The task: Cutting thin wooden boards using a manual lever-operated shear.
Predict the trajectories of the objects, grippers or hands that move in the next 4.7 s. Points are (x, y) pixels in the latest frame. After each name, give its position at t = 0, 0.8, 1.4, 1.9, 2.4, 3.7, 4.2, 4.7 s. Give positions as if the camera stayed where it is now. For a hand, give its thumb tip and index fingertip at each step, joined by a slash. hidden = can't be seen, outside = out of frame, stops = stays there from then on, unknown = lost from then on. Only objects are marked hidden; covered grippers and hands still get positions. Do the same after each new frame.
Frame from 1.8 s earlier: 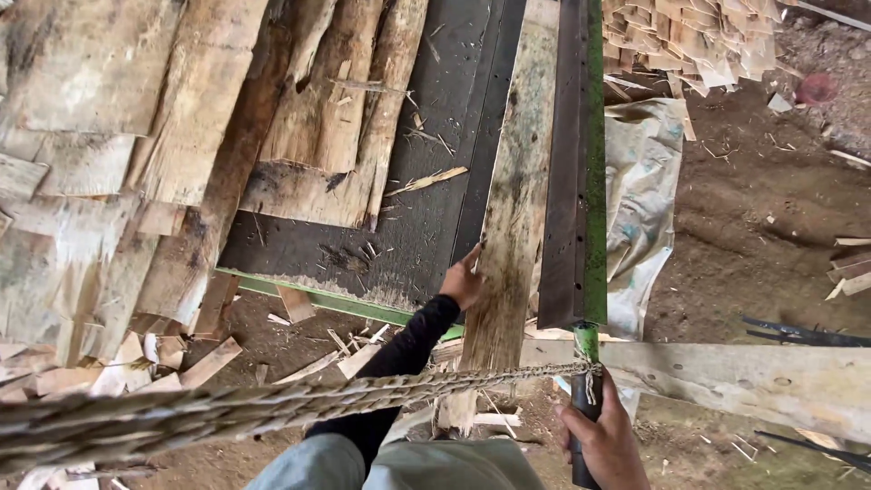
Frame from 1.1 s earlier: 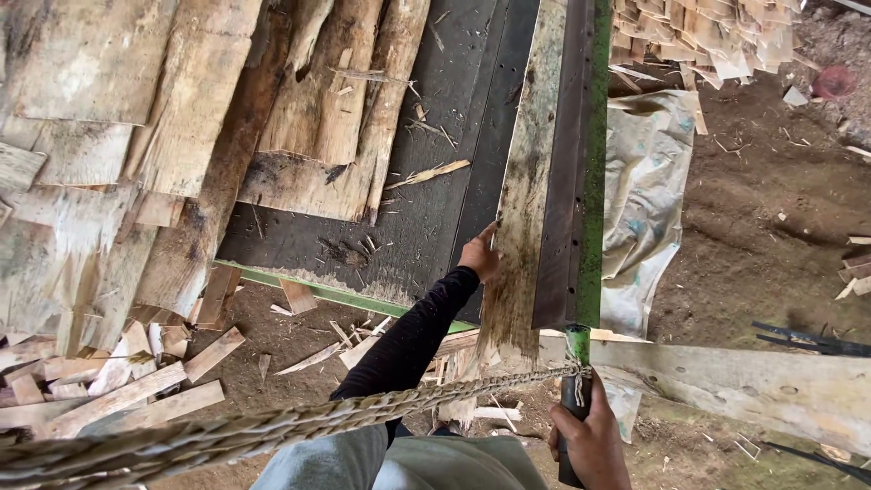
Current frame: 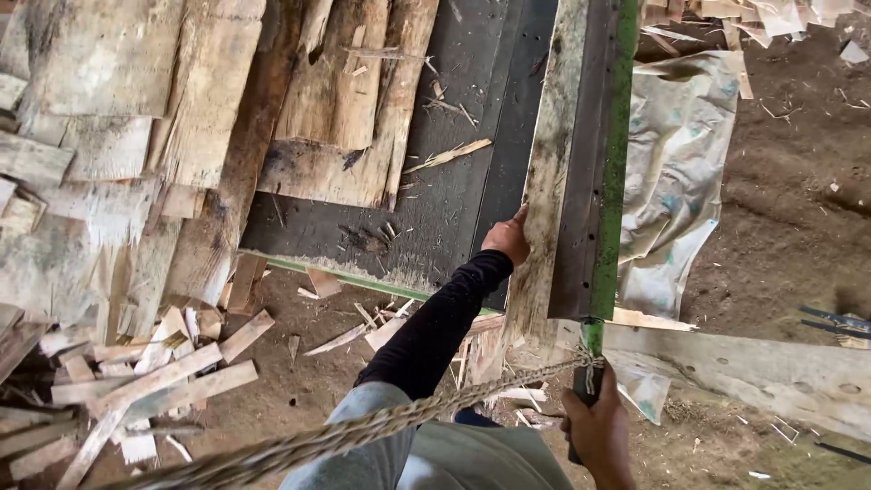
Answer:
green shear lever with blade and black handle: (602, 177) (572, 177) (634, 193) (634, 193) (634, 193) (557, 202) (316, 435) (316, 435)
long pale wooden strip with dark speckles: (551, 163) (545, 150) (550, 196) (500, 174) (283, 184) (388, 230) (388, 213) outside
left hand: (525, 239)/(523, 198) (517, 238)/(517, 201) (527, 270)/(530, 259) (502, 201)/(502, 178) (414, 220)/(414, 214) (417, 300)/(419, 299) (430, 371)/(425, 332) (111, 221)/(105, 203)
right hand: (562, 385)/(591, 354) (524, 374)/(553, 350) (521, 365)/(512, 347) (554, 369)/(543, 363) (654, 349)/(603, 327) (582, 370)/(606, 347) unknown

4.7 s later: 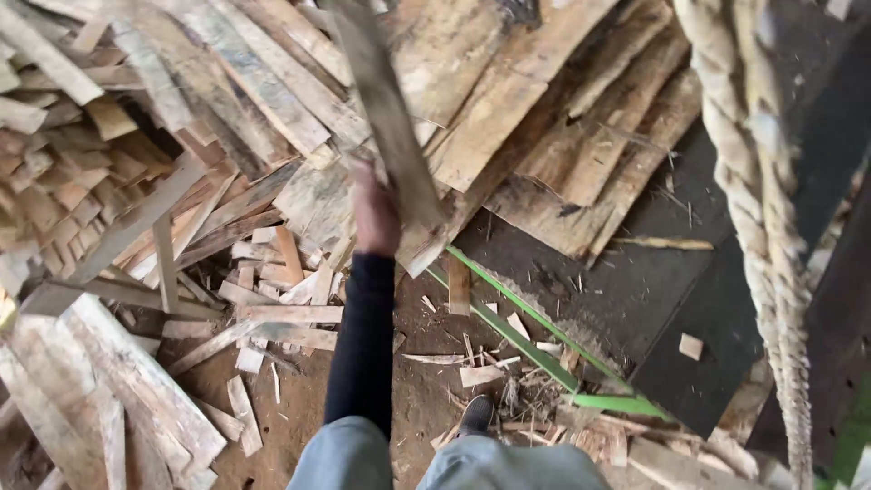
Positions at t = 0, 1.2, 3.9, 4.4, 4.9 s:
green shear lever with blade and black handle: (841, 374) outside hidden (767, 302) outside
long pale wooden strip with dark speckles: (381, 95) hidden hidden hidden (620, 118)
left hand: (396, 185)/(394, 172) (602, 392)/(607, 390) unknown
right hand: (774, 476)/(791, 456) outside/(822, 489) unknown

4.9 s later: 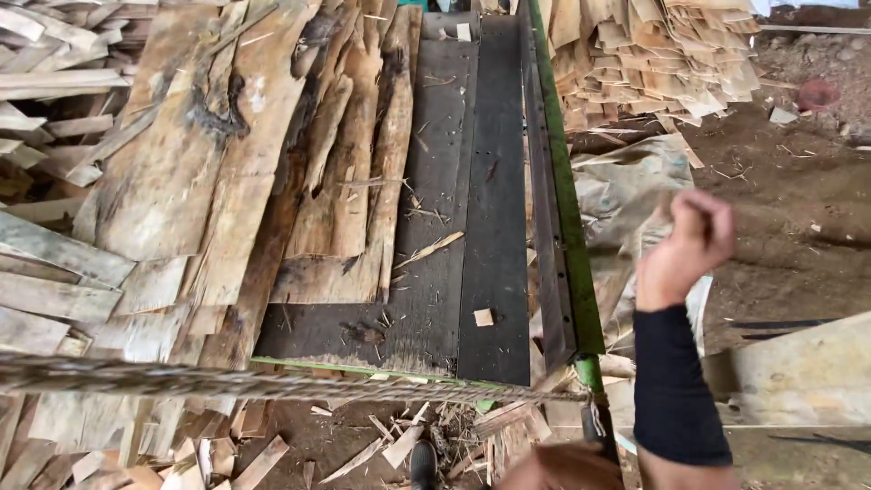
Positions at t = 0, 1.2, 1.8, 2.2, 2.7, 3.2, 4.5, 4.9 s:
green shear lever with blade and black handle: (565, 211) (565, 211) (565, 211) (565, 211) (565, 211) (565, 211) (585, 216) (581, 218)
ragged grey-green and brown wooden board: hidden (551, 159) (391, 315) (464, 248) (518, 252) (560, 231) (439, 258) (481, 243)
left hand: (497, 489)/(504, 482) (431, 215)/(427, 198) (176, 311)/(198, 292) (184, 254)/(157, 257) (479, 302)/(492, 304) (472, 348)/(485, 312) (428, 389)/(430, 376) (467, 370)/(469, 360)
right hand: (681, 206)/(686, 204) (552, 386)/(562, 324) (553, 293)/(586, 217) (560, 292)/(577, 262) (525, 278)/(562, 274) (579, 267)/(577, 249) (627, 439)/(623, 451) (622, 439)/(618, 451)

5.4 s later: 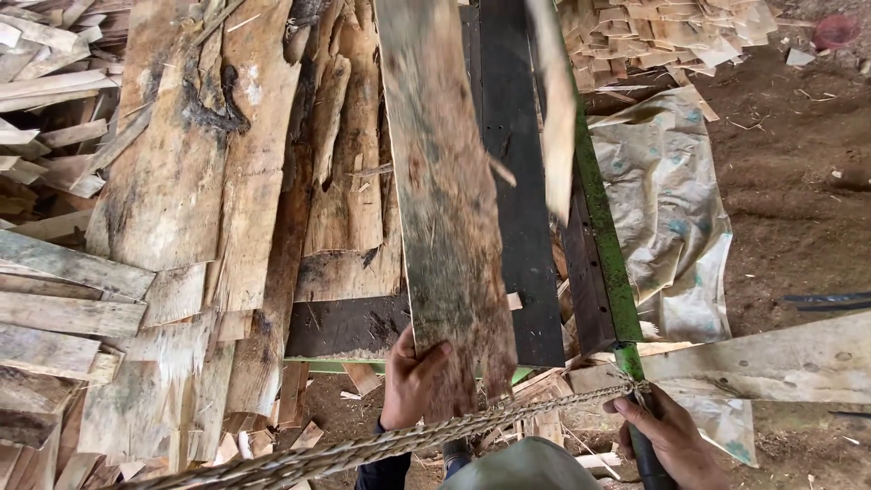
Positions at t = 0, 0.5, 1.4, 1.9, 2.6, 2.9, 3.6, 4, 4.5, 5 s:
green shear lever with blade and black handle: (593, 197) (585, 188) (557, 200) (551, 189) (563, 205) (565, 213) (550, 211) (536, 211) (533, 204) (530, 200)
ragged grey-green and brown wooden board: (442, 204) (496, 249) (529, 215) (526, 197) (509, 198) (516, 196) (456, 280) (437, 288) (436, 318) (396, 260)
left hand: (445, 346)/(441, 333) (489, 369)/(490, 356) (520, 332)/(502, 303) (523, 289)/(503, 262) (505, 294)/(492, 271) (495, 297)/(485, 272) (370, 373)/(371, 369) (375, 348)/(385, 348) (377, 342)/(371, 341) (314, 266)/(293, 265)
right hand: (621, 394)/(615, 404) (619, 406)/(619, 410) (612, 421)/(636, 391) (613, 411)/(638, 381) (595, 412)/(611, 403) (602, 418)/(626, 404) (609, 426)/(634, 410) (606, 418)/(636, 397) (623, 422)/(646, 397) (608, 408)/(631, 389)

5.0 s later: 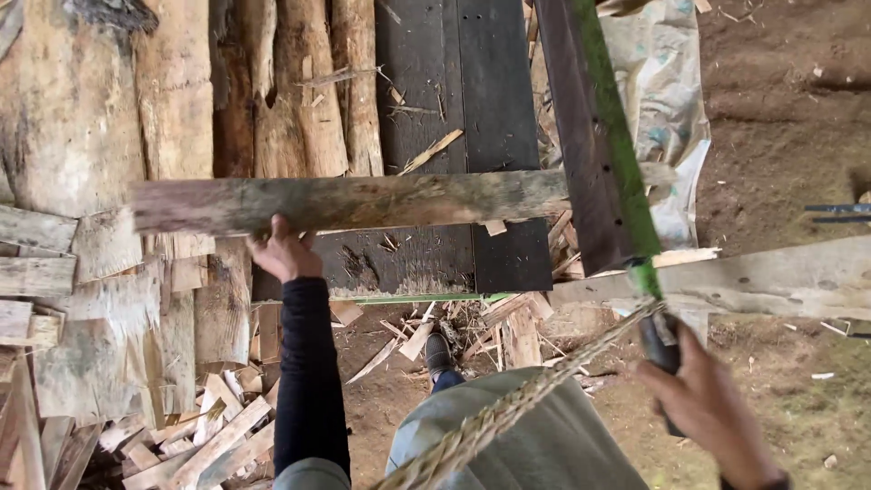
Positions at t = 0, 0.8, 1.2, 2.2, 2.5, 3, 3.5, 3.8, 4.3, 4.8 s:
green shear lever with blade and black handle: (602, 136) (624, 131) (595, 146) (621, 146) (689, 150) (689, 150) (689, 150) (623, 141) (562, 147) (553, 132)
ragged grey-green and brown wooden board: (374, 201) (310, 200) (413, 156) (513, 137) (524, 144) (650, 148) (529, 131) (523, 155) (512, 125) (512, 121)
left hand: (275, 217)/(248, 216) (264, 255)/(266, 240) (396, 289)/(378, 278) (472, 289)/(474, 267) (474, 329)/(473, 299) (455, 364)/(455, 341) (477, 331)/(473, 312) (514, 276)/(506, 271) (517, 235)/(497, 196) (511, 225)/(499, 187)
right hand: (629, 361)/(651, 337) (620, 362)/(640, 365) (616, 358)/(632, 361) (621, 362)/(636, 359) (680, 323)/(700, 298) (664, 134)/(686, 149) (640, 206)/(647, 168) (643, 352)/(642, 349) (595, 358)/(628, 318) (590, 347)/(619, 312)

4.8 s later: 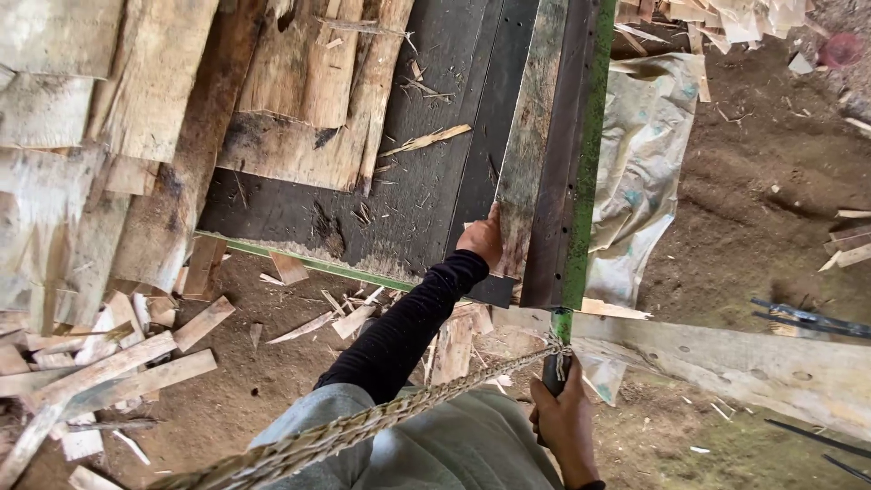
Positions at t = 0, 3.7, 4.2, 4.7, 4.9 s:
green shear lever with blade and black handle: (578, 163) (535, 252) (535, 252) hidden hidden
ragged grey-green and brown wooden board: (528, 143) outside stops
left hand: (492, 241)/(493, 201) (352, 330)/(365, 320) (182, 287)/(199, 269) (120, 188)/(67, 163) (123, 164)/(78, 133)

